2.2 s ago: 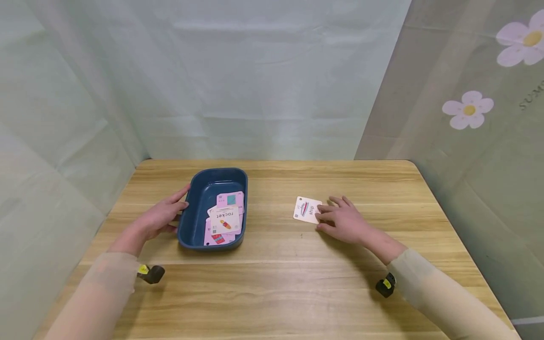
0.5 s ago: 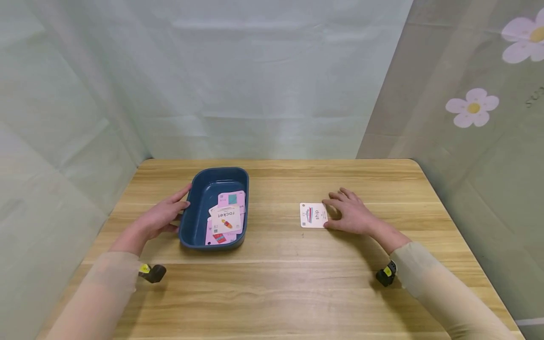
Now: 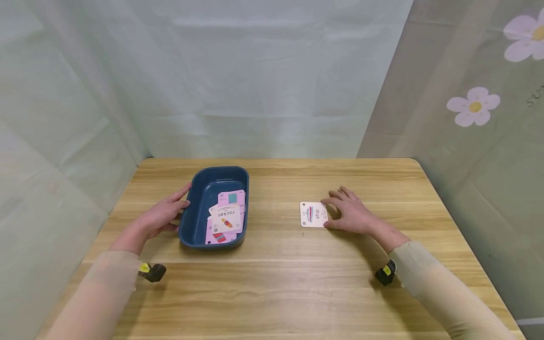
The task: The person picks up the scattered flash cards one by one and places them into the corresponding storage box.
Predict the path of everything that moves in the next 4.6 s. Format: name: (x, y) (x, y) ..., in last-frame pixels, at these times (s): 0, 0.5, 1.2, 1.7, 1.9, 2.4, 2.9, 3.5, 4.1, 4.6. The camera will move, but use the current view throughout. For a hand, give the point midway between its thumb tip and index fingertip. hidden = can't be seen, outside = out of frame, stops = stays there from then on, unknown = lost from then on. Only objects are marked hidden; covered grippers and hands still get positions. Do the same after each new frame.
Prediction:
ship flash card: (314, 214) (314, 212) (314, 211) (312, 209) (312, 208) (314, 204) (311, 200) (301, 194) (287, 189) hidden
right hand: (315, 213) (316, 214) (316, 208) (314, 203) (314, 202) (313, 197) (311, 192) (302, 185) (289, 180) unknown

